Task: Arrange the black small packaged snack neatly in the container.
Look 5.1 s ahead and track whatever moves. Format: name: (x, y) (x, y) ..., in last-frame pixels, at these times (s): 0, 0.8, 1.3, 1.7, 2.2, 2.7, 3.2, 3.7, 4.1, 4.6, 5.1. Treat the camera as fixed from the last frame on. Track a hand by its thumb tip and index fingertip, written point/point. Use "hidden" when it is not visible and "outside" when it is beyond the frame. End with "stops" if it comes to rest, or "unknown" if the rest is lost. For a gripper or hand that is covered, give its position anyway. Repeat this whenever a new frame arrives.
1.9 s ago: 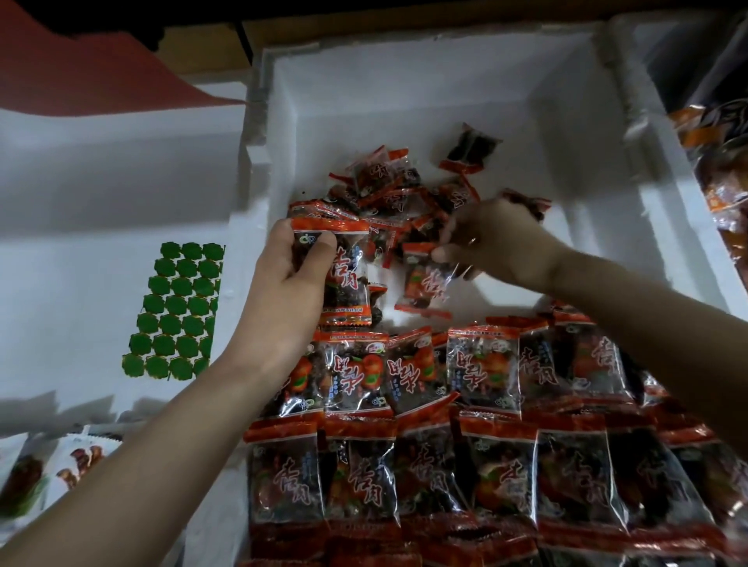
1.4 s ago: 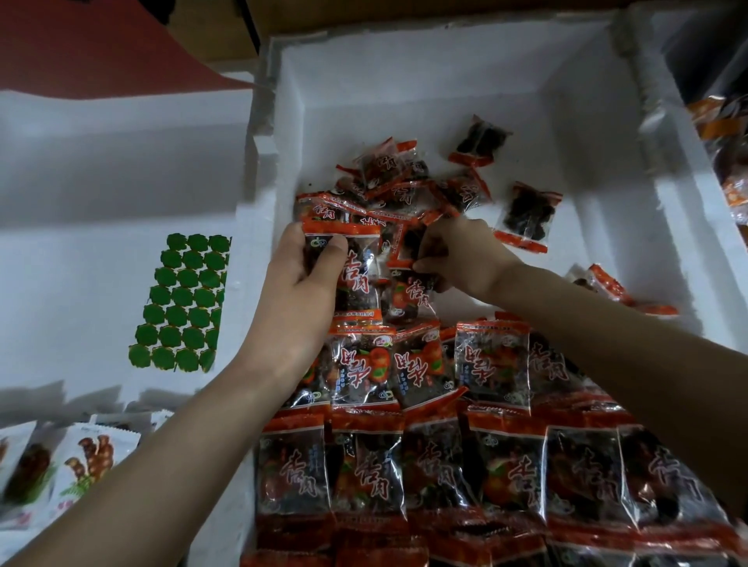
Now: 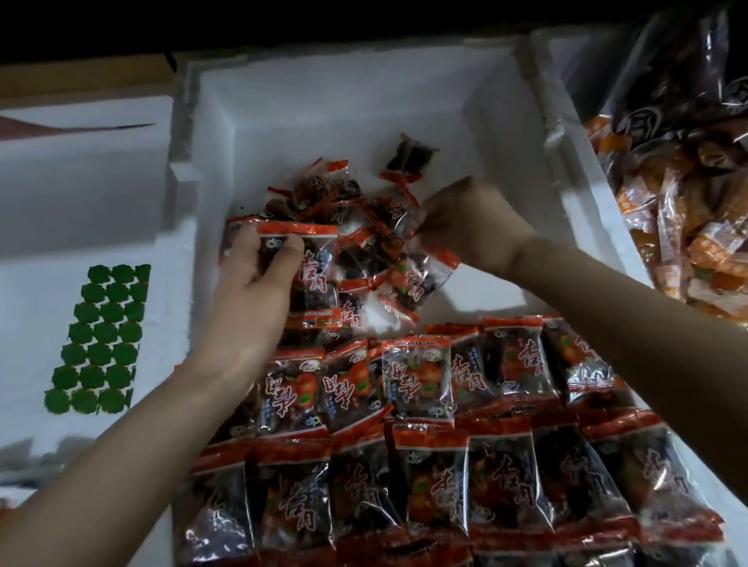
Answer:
red-edged black snack packet: (302, 275) (336, 261) (383, 305) (389, 307) (391, 311) stops
red-edged black snack packet: (418, 271) (394, 245) (456, 274) (440, 296) stops
red-edged black snack packet: (458, 221) (458, 221) (458, 221) (458, 221) (458, 221) (456, 225) (509, 274) (493, 285) (492, 295) (487, 292) (487, 292)
red-edged black snack packet: hidden hidden (393, 250) (393, 250) (393, 250) (402, 256) (401, 216) (418, 232) (421, 246) (436, 250) (513, 242)
left hand: (302, 227)/(290, 212) (354, 249)/(344, 231) (391, 313)/(388, 265) (401, 312)/(398, 265) (399, 290)/(396, 254) (410, 266)/(419, 217) (425, 217)/(419, 210) (441, 212)/(436, 207) (441, 210)/(441, 218) (451, 214)/(449, 223) (392, 249)/(391, 228)
right hand: (415, 236)/(403, 231) (378, 208)/(366, 223) (458, 268)/(462, 254) (443, 288)/(440, 275) (448, 296)/(457, 267) (439, 242)/(463, 185) (490, 267)/(492, 257) (475, 274)/(461, 268) (467, 278)/(457, 273) (467, 244)/(453, 216) (519, 216)/(512, 208)

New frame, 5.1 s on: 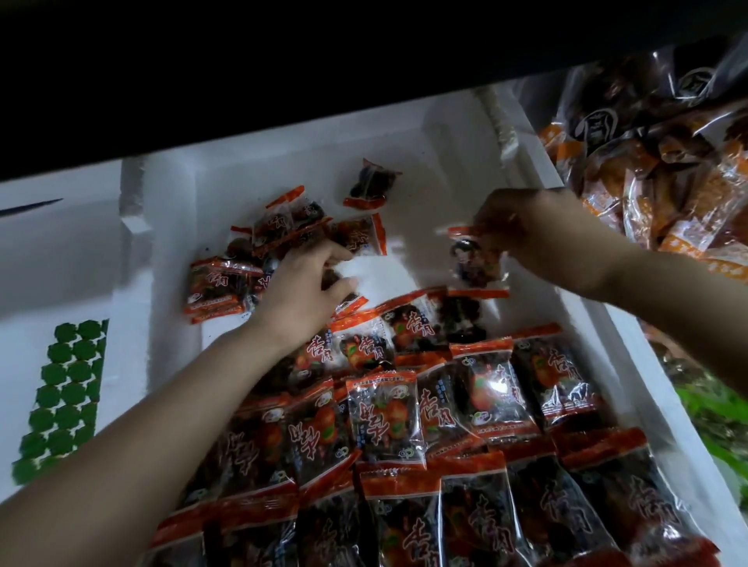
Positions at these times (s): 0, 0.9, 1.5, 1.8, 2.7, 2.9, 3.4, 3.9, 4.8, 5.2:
red-edged black snack packet: (477, 262) (499, 293) (489, 296) stops
red-edged black snack packet: (339, 292) (340, 298) (325, 295) (306, 288) (314, 259) (252, 315) (14, 379) outside (155, 394) (146, 409)
red-edged black snack packet: (219, 289) (219, 289) (219, 289) (212, 275) (204, 272) (193, 285) (235, 368) (118, 418) outside (19, 408)
left hand: (358, 279)/(355, 256) (342, 293)/(351, 267) (315, 291)/(325, 264) (257, 303)/(234, 250) (185, 269)/(187, 260) (160, 276)/(157, 282) (221, 374)/(242, 341) (156, 416)/(183, 352) (46, 411)/outside (56, 406)/(15, 381)
right hand: (480, 234)/(473, 226) (473, 252)/(462, 247) (442, 269)/(420, 240) (320, 295)/(314, 251) (324, 240)/(349, 225) (291, 264)/(290, 254) (194, 285)/(204, 283) (154, 429)/(183, 338) (213, 340)/(226, 333) (207, 375)/(216, 359)

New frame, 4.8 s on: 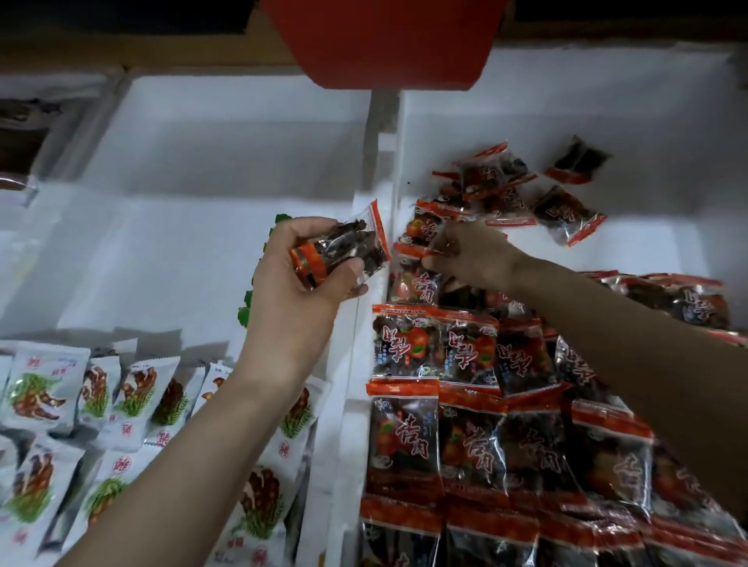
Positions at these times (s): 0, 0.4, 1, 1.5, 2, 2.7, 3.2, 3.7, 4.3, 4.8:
red-edged black snack packet: (341, 249) (343, 252) (387, 240) (395, 235) (406, 239) (465, 234) (534, 255) (502, 284) (498, 294) (498, 294)
red-edged black snack packet: (473, 224) (473, 224) (469, 234) (491, 273) (463, 290) stops
left hand: (360, 261)/(343, 225) (362, 260)/(344, 231) (401, 250)/(387, 223) (407, 243)/(394, 219) (421, 246)/(408, 222) (461, 236)/(461, 220) (520, 265)/(529, 231) (478, 303)/(471, 260) (485, 261)/(476, 234) (464, 200)/(435, 185)
right hand: (421, 258)/(430, 256) (409, 286)/(414, 276) (461, 258)/(469, 211) (486, 270)/(477, 247) (463, 275)/(463, 267) (522, 204)/(500, 233) (536, 244)/(546, 219) (501, 267)/(490, 258) (510, 255)/(504, 228) (539, 242)/(574, 189)

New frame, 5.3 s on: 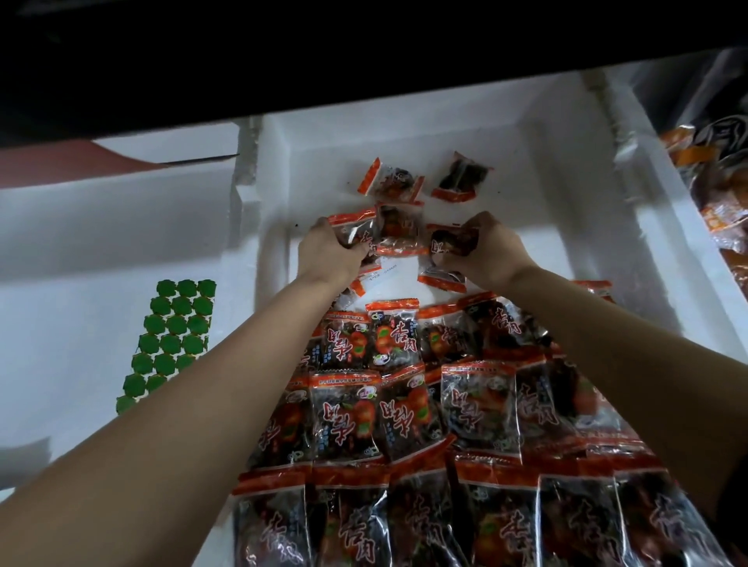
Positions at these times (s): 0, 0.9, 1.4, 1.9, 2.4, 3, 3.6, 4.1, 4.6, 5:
red-edged black snack packet: (446, 255) (448, 329) (449, 333) hidden hidden hidden hidden hidden hidden hidden
red-edged black snack packet: (400, 228) (400, 228) (400, 228) (400, 228) (400, 228) (400, 228) (401, 229) (441, 211) (584, 278) (571, 302)
red-edged black snack packet: (320, 284) (320, 284) (320, 284) (320, 284) (320, 284) (320, 284) (343, 280) (382, 248) (538, 281) (515, 257)
red-edged black snack packet: (356, 237) (393, 250) (423, 268) (529, 249) (502, 316) (502, 326) stops
left hand: (364, 238)/(344, 229) (403, 248)/(388, 243) (421, 268)/(412, 282) (495, 283)/(489, 249) (458, 334)/(469, 292) (438, 295)/(432, 249) (347, 294)/(334, 272) (390, 232)/(384, 222) (527, 248)/(537, 246) (501, 232)/(511, 227)
right hand: (431, 255)/(459, 230) (446, 316)/(450, 313) (442, 334)/(436, 292) (526, 241)/(526, 232) (495, 300)/(497, 304) (479, 285)/(468, 255) (387, 274)/(408, 222) (445, 222)/(445, 214) (551, 261)/(550, 242) (559, 265)/(565, 255)

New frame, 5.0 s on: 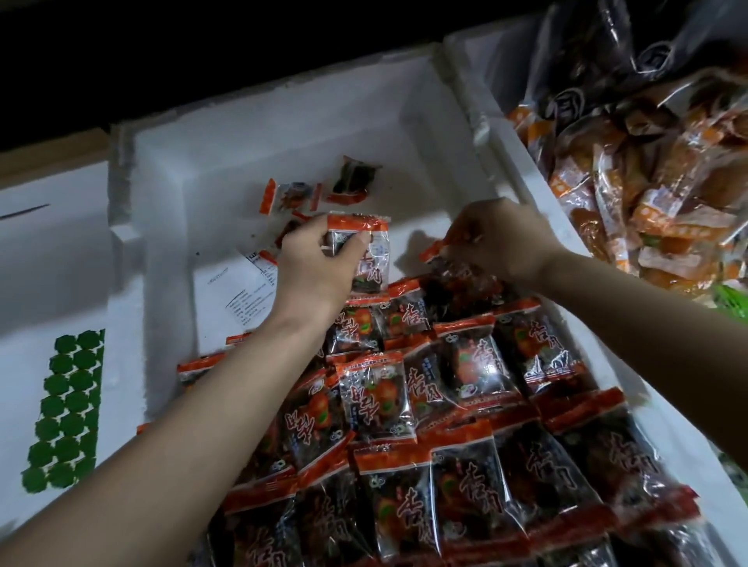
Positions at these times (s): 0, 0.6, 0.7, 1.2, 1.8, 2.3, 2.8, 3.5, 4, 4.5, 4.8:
red-edged black snack packet: (456, 281) (445, 300) (446, 295) (450, 299) (447, 290) (435, 298) (438, 297) (439, 298) (400, 313) stops
red-edged black snack packet: (359, 254) (371, 264) (373, 265) (392, 264) (493, 245) (471, 278) (477, 285) (483, 286) (444, 299) stops
red-edged black snack packet: (288, 236) (288, 236) (288, 236) (288, 236) (288, 236) (288, 236) (288, 236) (288, 236) (288, 236) (298, 237) (299, 247)
left hand: (369, 229)/(375, 223) (377, 235)/(382, 235) (381, 236)/(384, 238) (401, 239)/(398, 232) (452, 285)/(442, 256) (439, 299)/(432, 261) (436, 299)/(432, 266) (437, 300)/(435, 267) (404, 269)/(405, 242) (318, 248)/(278, 190) (339, 225)/(304, 173)
right hand: (441, 248)/(446, 238) (437, 278)/(436, 253) (435, 273)/(432, 249) (428, 262)/(412, 215) (497, 219)/(483, 200) (477, 238)/(446, 228) (466, 251)/(445, 235) (477, 242)/(453, 239) (430, 256)/(414, 220) (364, 230)/(355, 170) (347, 221)/(332, 163)

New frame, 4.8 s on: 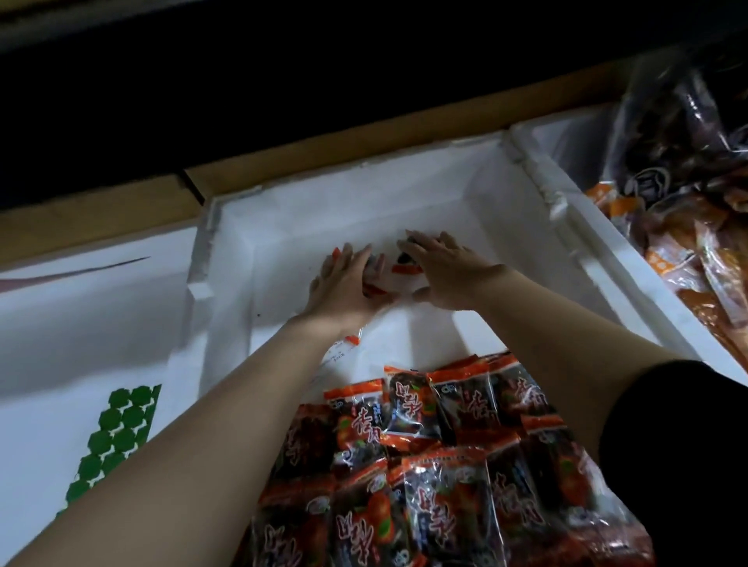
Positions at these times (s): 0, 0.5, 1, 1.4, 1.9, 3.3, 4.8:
red-edged black snack packet: (409, 257) (435, 281) (369, 347) (332, 334) (344, 328) hidden hidden
red-edged black snack packet: (356, 264) (361, 284) (321, 340) (181, 411) (168, 389) (140, 497) outside
red-edged black snack packet: (360, 313) (372, 337) (321, 388) (211, 437) (193, 409) (197, 517) outside
left hand: (401, 293)/(370, 242) (366, 275)/(363, 283) (323, 318)/(345, 327) (225, 400)/(234, 385) (197, 372)/(200, 365) (202, 460)/(193, 445) outside
right hand: (410, 290)/(397, 234) (430, 294)/(427, 282) (325, 365)/(345, 352) (320, 343)/(328, 323) (324, 328)/(338, 307) (234, 419)/(240, 425) outside

